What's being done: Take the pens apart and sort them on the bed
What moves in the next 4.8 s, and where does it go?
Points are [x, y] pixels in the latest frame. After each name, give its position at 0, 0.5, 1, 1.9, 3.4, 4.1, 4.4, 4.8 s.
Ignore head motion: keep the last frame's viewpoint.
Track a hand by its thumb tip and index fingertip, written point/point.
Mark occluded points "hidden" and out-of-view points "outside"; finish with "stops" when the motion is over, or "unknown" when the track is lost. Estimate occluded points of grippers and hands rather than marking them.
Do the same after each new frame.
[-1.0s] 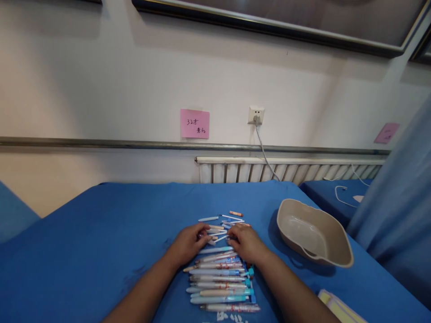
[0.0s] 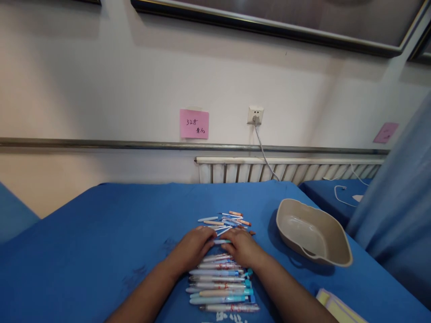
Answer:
light blue pen: [222, 241] [215, 238] [211, 233] [207, 235] hidden hidden hidden hidden
white patterned pen: [218, 257] [218, 257] [218, 257] [218, 257] [216, 245] [217, 240] stops
left hand: [214, 242]/[217, 242] [216, 241]/[217, 223] [212, 237]/[215, 237] [208, 236]/[209, 236] [211, 251]/[211, 245] [213, 242]/[212, 227] stops
right hand: [224, 246]/[220, 243] [224, 240]/[220, 240] [228, 238]/[224, 237] [234, 240]/[232, 239] [230, 248]/[227, 245] [223, 241]/[220, 242] stops

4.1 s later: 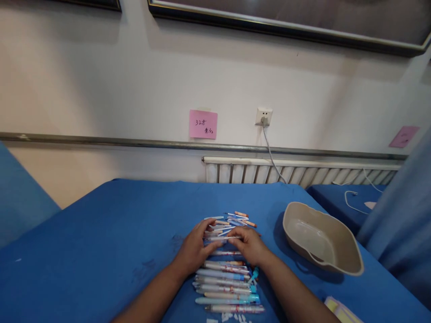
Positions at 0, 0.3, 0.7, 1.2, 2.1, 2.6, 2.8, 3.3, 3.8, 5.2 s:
pink and white pen: [226, 253] [226, 253] [226, 253] [226, 253] [226, 253] [226, 253] [222, 251] [222, 238] [219, 238] [223, 238]
left hand: [219, 239]/[218, 224] [217, 239]/[220, 226] [218, 241]/[220, 224] [216, 239]/[223, 228] [209, 234]/[212, 227] [212, 236]/[214, 230] [213, 240]/[216, 233] [211, 233]/[214, 227] [217, 240]/[218, 223] [217, 240]/[223, 234]
right hand: [228, 240]/[225, 240] [229, 240]/[227, 240] [229, 240]/[227, 241] [230, 240]/[227, 240] [235, 244]/[234, 245] [233, 250]/[232, 243] [232, 255]/[231, 253] [234, 239]/[231, 239] [230, 238]/[228, 240] [230, 239]/[234, 243]

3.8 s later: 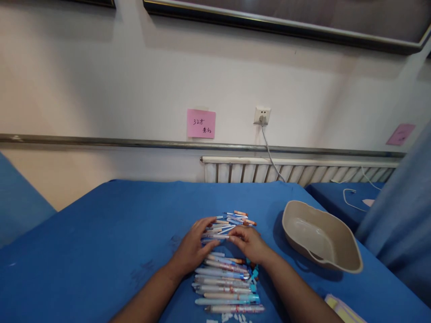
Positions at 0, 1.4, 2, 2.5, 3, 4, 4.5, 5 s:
pale peach pen: hidden hidden hidden [219, 255] [216, 253] [222, 239] [223, 239] [211, 238]
left hand: [216, 240]/[218, 223] [216, 240]/[222, 234] [211, 241]/[217, 229] [210, 239]/[211, 238] [211, 260]/[216, 254] [218, 241]/[223, 234] [221, 243]/[224, 228] [208, 229]/[210, 227]
right hand: [230, 238]/[227, 240] [230, 239]/[234, 242] [235, 242]/[235, 233] [238, 238]/[238, 236] [229, 255]/[227, 252] [227, 241]/[222, 241] [227, 243]/[224, 245] [235, 239]/[234, 238]

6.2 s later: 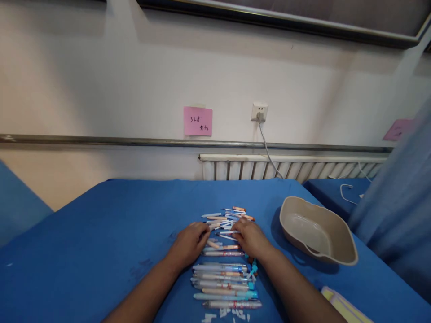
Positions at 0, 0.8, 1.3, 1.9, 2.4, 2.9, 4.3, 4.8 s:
light blue and orange pen: [222, 249] [222, 249] [222, 249] [220, 249] [218, 241] [222, 236] [214, 230] [212, 228]
left hand: [210, 232]/[211, 237] [212, 234]/[216, 236] [204, 228]/[205, 232] [214, 232]/[216, 236] [212, 231]/[214, 228] [218, 237]/[219, 235] [207, 227]/[212, 222] [202, 223]/[204, 217]
right hand: [234, 234]/[231, 232] [229, 236]/[225, 234] [235, 232]/[231, 231] [229, 243]/[229, 243] [231, 241]/[228, 240] [227, 238]/[226, 240] [241, 211]/[234, 222] unknown

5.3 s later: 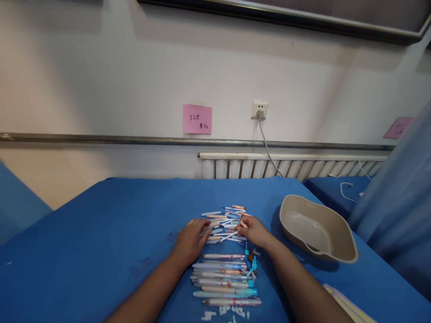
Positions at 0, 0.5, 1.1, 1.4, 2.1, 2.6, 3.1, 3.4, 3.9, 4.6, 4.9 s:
pen refill with orange top: [236, 229] [233, 232] [233, 231] [228, 234] [228, 235] hidden hidden hidden hidden hidden hidden
white pen with pink print: [224, 257] [224, 257] [224, 257] [224, 257] [224, 257] [219, 264] [216, 255] [212, 255] [216, 250] [213, 251] [212, 249]
left hand: [210, 230]/[212, 225] [214, 248]/[213, 244] [211, 243]/[213, 247] [213, 242]/[214, 245] [214, 240]/[215, 240] [207, 259]/[211, 260] [205, 251]/[209, 242] [209, 255]/[214, 251] [208, 249]/[215, 251] [210, 255]/[212, 235] [210, 254]/[212, 234]
right hand: [238, 229]/[240, 232] [238, 227]/[239, 232] [234, 228]/[236, 232] [231, 231]/[231, 236] [230, 238]/[231, 233] [228, 256]/[225, 252] [231, 256]/[227, 253] [226, 254]/[221, 253] [225, 250]/[222, 249] stops

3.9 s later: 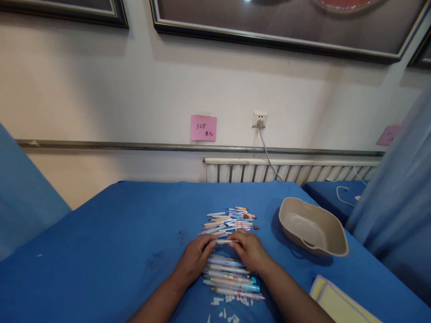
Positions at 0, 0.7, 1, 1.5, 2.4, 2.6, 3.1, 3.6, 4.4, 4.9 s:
white pen with pink print: [224, 241] [220, 243] [219, 241] [218, 235] [217, 235] [212, 239] [215, 246] [219, 241] [219, 241] hidden
pale lavender pen: hidden hidden hidden [226, 258] [226, 258] [226, 258] [226, 258] [226, 258] [228, 251] [226, 241]
left hand: [216, 243]/[221, 245] [217, 248]/[219, 231] [218, 247]/[219, 230] [210, 234]/[211, 238] [209, 237]/[208, 237] [210, 241]/[210, 239] [211, 246]/[213, 246] [216, 251]/[215, 254] [214, 243]/[213, 249] [215, 246]/[216, 244]
right hand: [230, 244]/[227, 244] [230, 244]/[227, 244] [230, 242]/[228, 243] [240, 234]/[238, 236] [247, 238]/[247, 238] [246, 237]/[246, 238] [239, 246]/[235, 243] [232, 255]/[231, 251] [239, 253]/[235, 250] [238, 245]/[233, 244]

